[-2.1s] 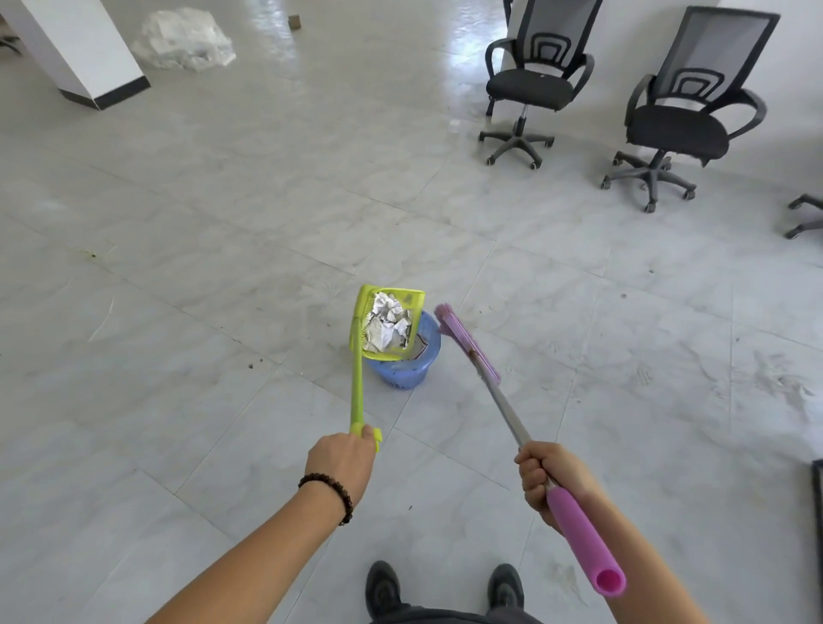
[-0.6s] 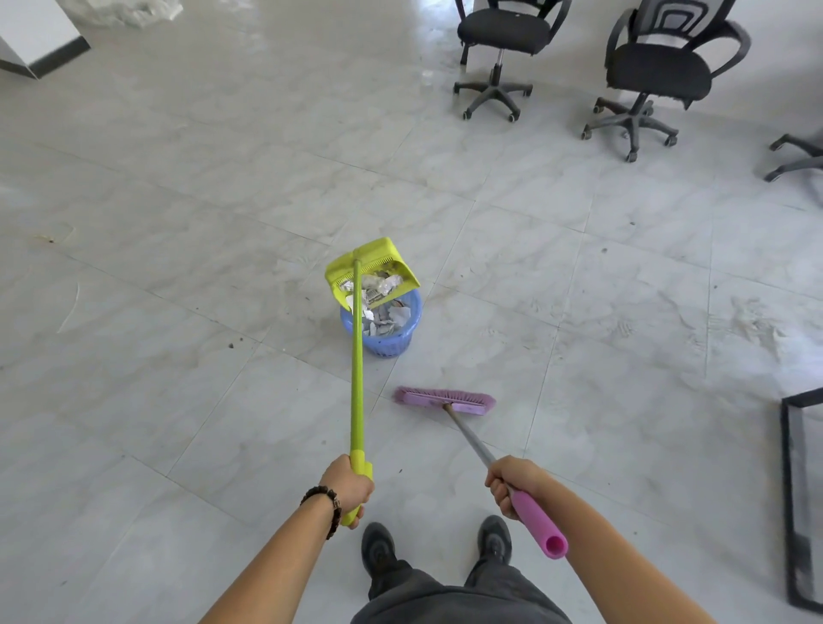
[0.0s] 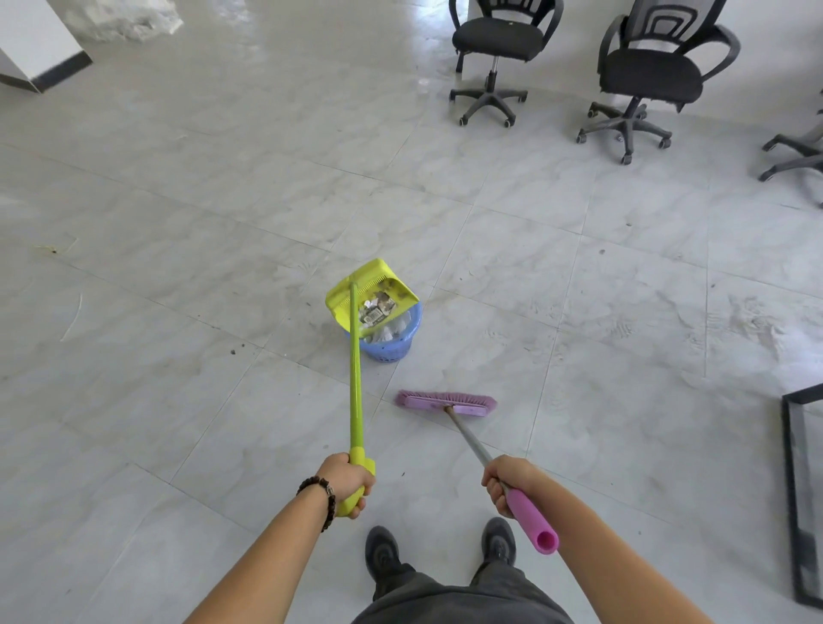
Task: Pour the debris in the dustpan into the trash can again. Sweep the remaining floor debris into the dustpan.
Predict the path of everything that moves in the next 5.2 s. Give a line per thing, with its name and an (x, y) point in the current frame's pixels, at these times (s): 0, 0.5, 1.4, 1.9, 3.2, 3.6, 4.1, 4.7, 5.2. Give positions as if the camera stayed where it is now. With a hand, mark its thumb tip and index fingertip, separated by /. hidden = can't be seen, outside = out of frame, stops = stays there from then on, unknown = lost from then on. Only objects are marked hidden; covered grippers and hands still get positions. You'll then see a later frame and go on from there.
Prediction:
green long-handled dustpan: (364, 301) (364, 297) (359, 289) (495, 348) outside outside outside outside outside
purple broom: (473, 444) (470, 443) (472, 442) (559, 528) outside outside outside hidden hidden
left hand: (368, 485)/(368, 477) (348, 482)/(351, 483) (403, 440)/(393, 441) (489, 454)/(477, 449) outside outside outside outside outside
right hand: (491, 491)/(489, 486) (487, 490)/(485, 486) (483, 481)/(483, 481) (565, 577)/(574, 587) outside outside outside unknown

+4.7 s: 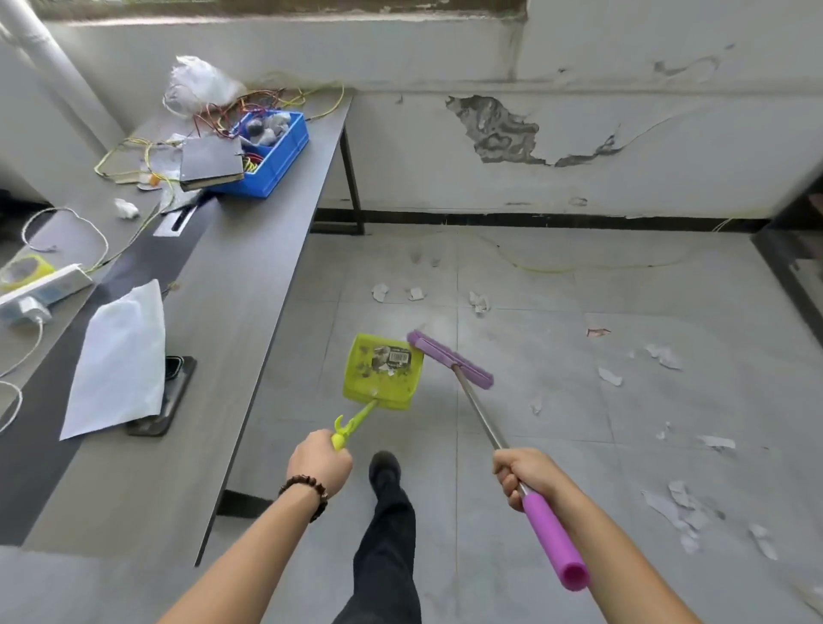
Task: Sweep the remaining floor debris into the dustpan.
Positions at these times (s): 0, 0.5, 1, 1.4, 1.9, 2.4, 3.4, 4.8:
green long-handled dustpan: (381, 380) (361, 254) (390, 212) (400, 202) (418, 195) (417, 203) (453, 223) (420, 217)
purple broom: (489, 427) (435, 255) (432, 193) (469, 200) (467, 178) (467, 207) (518, 220) (501, 210)
left hand: (335, 451)/(339, 458) (334, 284)/(335, 287) (359, 230)/(360, 234) (367, 212)/(367, 213) (380, 209)/(381, 211) (388, 215)/(388, 213) (417, 228)/(420, 226) (396, 214)/(396, 210)
right hand: (495, 474)/(501, 467) (437, 281)/(442, 279) (445, 205)/(443, 207) (506, 202)/(492, 209) (484, 188)/(476, 193) (488, 218)/(479, 223) (520, 240)/(514, 238) (524, 220)/(522, 216)

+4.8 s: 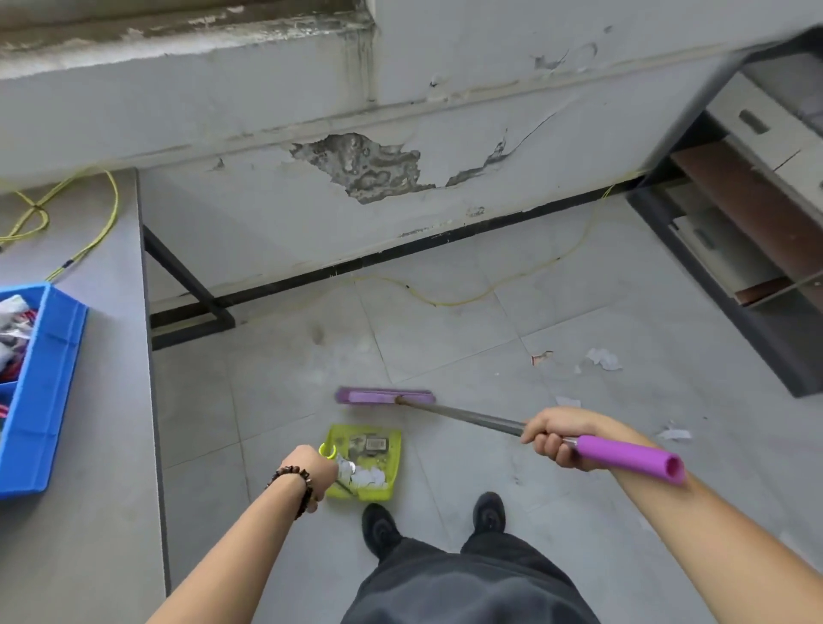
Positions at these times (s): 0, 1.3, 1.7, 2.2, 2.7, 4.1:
green long-handled dustpan: (360, 466) (561, 353) (528, 326) (517, 318) (514, 321) (505, 342)
purple broom: (482, 419) (652, 419) (616, 436) (592, 380) (560, 472) (591, 393)
left hand: (321, 478)/(319, 478) (495, 342)/(491, 343) (474, 303)/(468, 301) (452, 269)/(451, 272) (471, 272)/(469, 273) (462, 280)/(460, 280)
right hand: (528, 443)/(520, 430) (707, 499)/(700, 518) (639, 512)/(636, 545) (567, 416)/(555, 432) (543, 550)/(521, 583) (559, 431)/(567, 422)

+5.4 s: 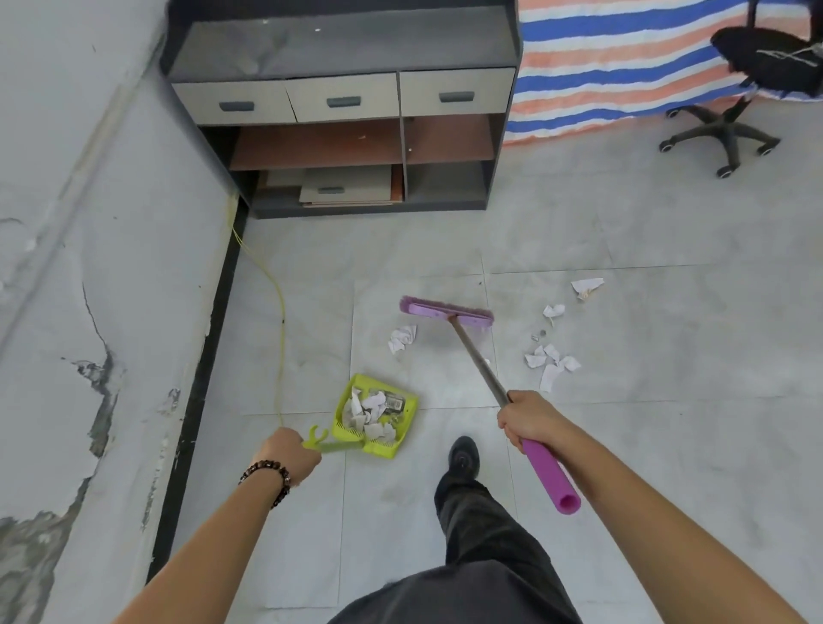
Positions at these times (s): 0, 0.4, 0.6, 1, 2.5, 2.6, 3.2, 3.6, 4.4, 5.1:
green long-handled dustpan: (373, 422) (396, 364) (395, 363) (385, 336) (430, 356) (439, 362) (474, 368) (459, 379) (472, 383) (439, 379)
purple broom: (486, 372) (475, 321) (474, 335) (460, 327) (546, 375) (566, 365) (584, 399) (520, 427) (618, 429) (533, 373)
left hand: (306, 460)/(302, 464) (323, 410)/(323, 415) (327, 408)/(317, 416) (326, 361)/(321, 362) (372, 344)/(379, 353) (379, 349)/(386, 359) (408, 365)/(415, 372) (417, 366)/(420, 371) (406, 367)/(412, 376) (375, 373)/(383, 379)
right hand: (512, 429)/(503, 422) (498, 354)/(491, 352) (513, 369)/(505, 363) (491, 361)/(485, 352) (558, 427)/(561, 402) (568, 420)/(568, 402) (564, 439)/(558, 434) (526, 475)/(523, 457) (591, 465)/(593, 458) (551, 423)/(540, 411)

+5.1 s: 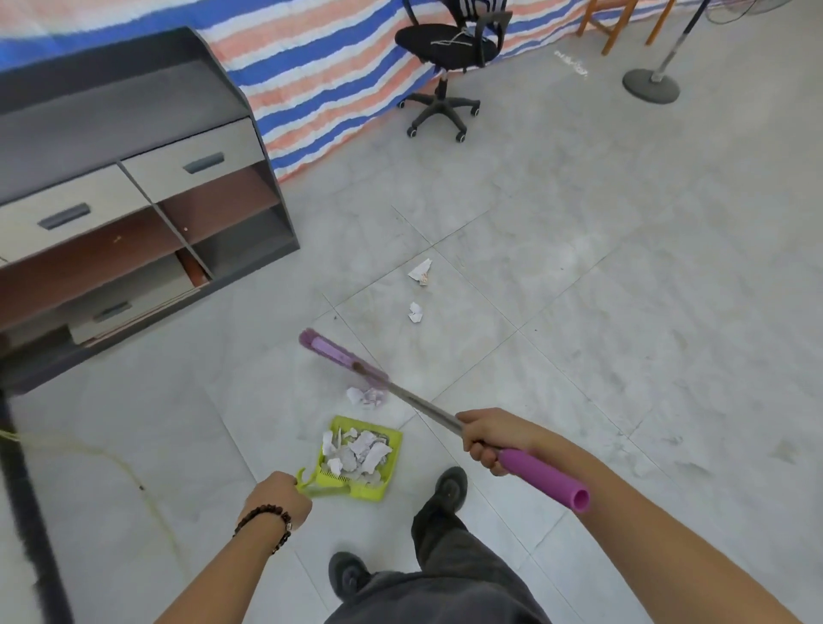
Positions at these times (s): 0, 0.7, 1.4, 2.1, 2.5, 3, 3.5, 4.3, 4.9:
green long-handled dustpan: (355, 463) (322, 476) (322, 453) (399, 288) (403, 273) (356, 280) (332, 314) (272, 433) (237, 423)
purple broom: (431, 410) (391, 458) (410, 396) (472, 221) (461, 246) (410, 295) (391, 348) (356, 483) (291, 481)
left hand: (288, 509)/(299, 507) (273, 522)/(279, 521) (279, 480)/(284, 478) (356, 320)/(363, 323) (350, 302)/(356, 310) (318, 288)/(323, 289) (297, 312)/(292, 313) (189, 419)/(181, 429) (187, 403)/(181, 407)
right hand: (469, 446)/(455, 437) (425, 496)/(420, 507) (438, 430)/(460, 422) (478, 250)/(476, 250) (468, 273)/(466, 276) (419, 328)/(418, 324) (378, 394)/(389, 385) (327, 530)/(319, 531) (276, 526)/(275, 527)

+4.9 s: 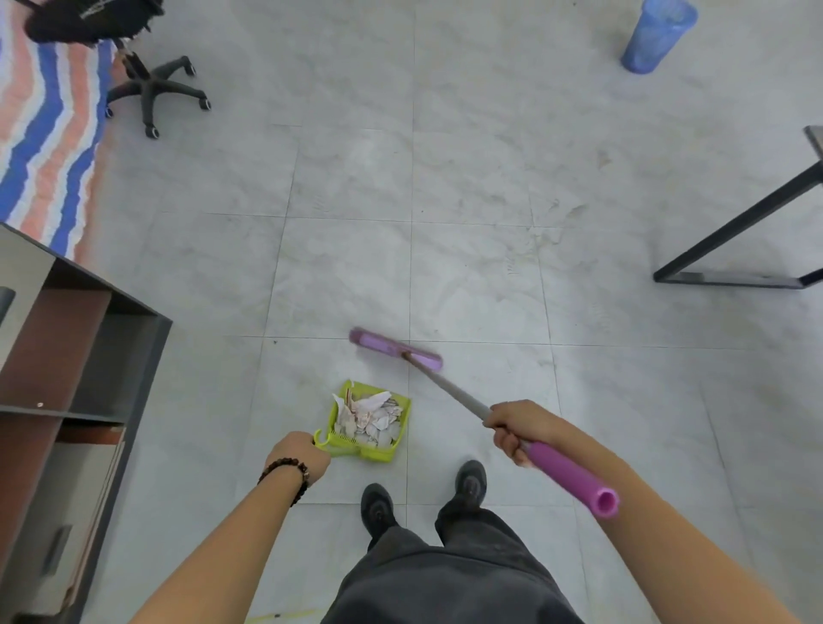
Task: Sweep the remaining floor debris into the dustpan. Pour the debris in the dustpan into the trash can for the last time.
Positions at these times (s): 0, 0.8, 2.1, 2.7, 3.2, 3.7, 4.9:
green long-handled dustpan: (368, 427) (348, 431) (371, 285) (495, 154) (527, 42) outside outside
purple broom: (464, 398) (427, 410) (461, 328) (570, 140) (600, 52) outside outside
left hand: (314, 459)/(316, 463) (301, 478)/(302, 468) (337, 355)/(343, 357) (453, 178)/(457, 179) (500, 77)/(498, 84) outside outside
right hand: (488, 428)/(492, 426) (457, 451)/(455, 443) (466, 369)/(467, 368) (562, 175)/(573, 166) (591, 78)/(601, 65) outside outside

